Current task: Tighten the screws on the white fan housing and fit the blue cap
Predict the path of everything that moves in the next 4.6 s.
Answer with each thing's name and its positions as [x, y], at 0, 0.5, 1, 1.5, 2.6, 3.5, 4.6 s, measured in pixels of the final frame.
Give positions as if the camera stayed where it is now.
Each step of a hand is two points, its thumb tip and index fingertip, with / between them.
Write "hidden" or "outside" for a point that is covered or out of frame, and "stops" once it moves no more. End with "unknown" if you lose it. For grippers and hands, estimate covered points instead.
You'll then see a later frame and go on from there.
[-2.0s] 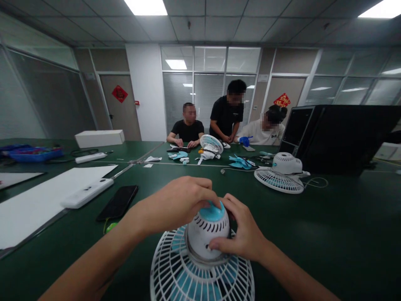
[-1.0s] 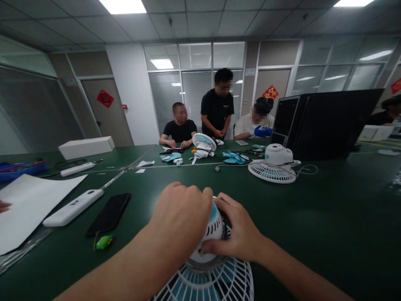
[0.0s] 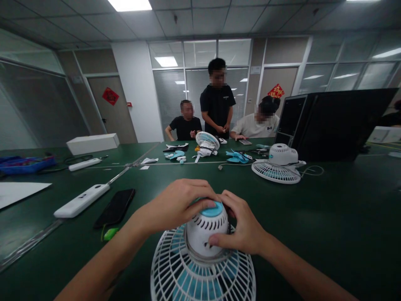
white desk fan with blue blades: [206, 253] [205, 255] [202, 254] [199, 256] stops
left hand: [218, 205]/[222, 207] [218, 215]/[224, 208] [219, 216]/[224, 207] [214, 217]/[224, 198] [222, 217]/[230, 192] [225, 215]/[225, 194] [221, 216]/[234, 215]

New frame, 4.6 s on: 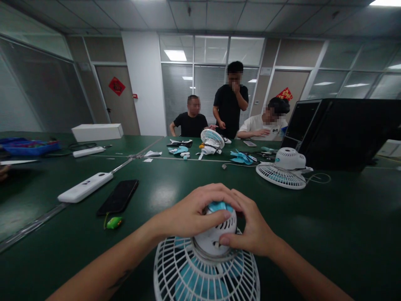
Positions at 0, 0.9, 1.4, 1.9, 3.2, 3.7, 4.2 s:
white desk fan with blue blades: [211, 255] [207, 256] [205, 258] [204, 257] [316, 219] stops
round blue cap: [219, 207] [225, 208] [223, 208] [231, 207] [334, 186] stops
left hand: [233, 215]/[247, 215] [224, 207]/[240, 213] [230, 209]/[240, 216] [226, 209]/[246, 211] [210, 212]/[210, 199] [209, 212]/[210, 199] [220, 219]/[226, 208]
right hand: [217, 241]/[218, 209] [217, 241]/[224, 214] [220, 241]/[225, 215] [221, 239]/[222, 196] unknown

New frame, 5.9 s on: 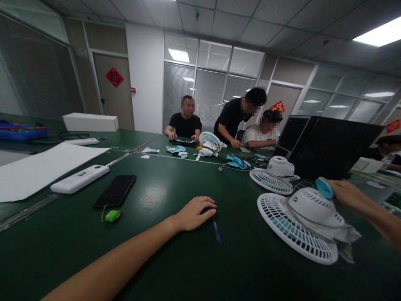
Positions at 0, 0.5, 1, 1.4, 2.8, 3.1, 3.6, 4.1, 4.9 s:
white desk fan with blue blades: [304, 220] [304, 220] [301, 220] [296, 215] [291, 210] [252, 229] [242, 238] stops
purple-handled screwdriver: [216, 227] [216, 227] [216, 227] [216, 227] [216, 227] [207, 221] [194, 213] [192, 201] [198, 181]
left hand: [215, 211]/[218, 208] [216, 212]/[218, 210] [216, 212]/[219, 211] [217, 213]/[218, 212] [214, 220]/[218, 218] [207, 210]/[214, 211] [191, 204]/[196, 207] [191, 195]/[190, 191] [201, 184]/[201, 182]

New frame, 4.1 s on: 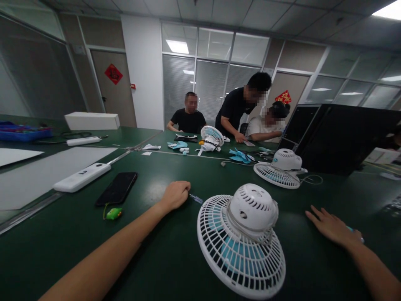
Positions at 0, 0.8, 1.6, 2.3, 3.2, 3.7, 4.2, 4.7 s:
white desk fan with blue blades: [245, 234] [245, 234] [245, 234] [245, 236] [231, 243] stops
purple-handled screwdriver: [194, 197] [199, 177] [241, 205] [303, 172] [287, 181] [291, 224] [283, 198] [266, 182]
left hand: [193, 191]/[192, 187] [203, 180]/[203, 178] [242, 211]/[242, 223] [243, 244]/[230, 183] [248, 241]/[239, 195] stops
right hand: [306, 212]/[310, 209] [290, 233]/[275, 224] [251, 218]/[247, 194] [328, 153]/[306, 162] [283, 158]/[275, 160] [278, 227]/[287, 229] [267, 205]/[273, 205] [246, 193]/[247, 193]

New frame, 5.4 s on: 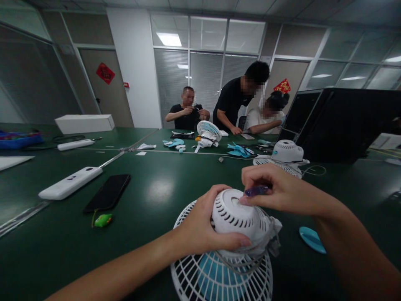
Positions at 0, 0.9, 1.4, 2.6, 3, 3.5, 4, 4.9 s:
purple-handled screwdriver: [254, 192] [278, 164] [267, 164] [260, 168] [258, 169] [260, 176] [266, 173] [265, 174]
left hand: [249, 247]/[235, 192] [250, 251]/[238, 196] [251, 249]/[237, 195] [250, 246]/[237, 193] [247, 248]/[253, 211] [249, 251]/[252, 215] [247, 253]/[253, 216] [249, 254]/[256, 215]
right hand: [236, 204]/[253, 199] [292, 129]/[250, 145] [265, 154]/[260, 138] [244, 164]/[261, 148] [251, 164]/[247, 134] [254, 172]/[256, 141] [263, 162]/[272, 146] [265, 156]/[264, 142]

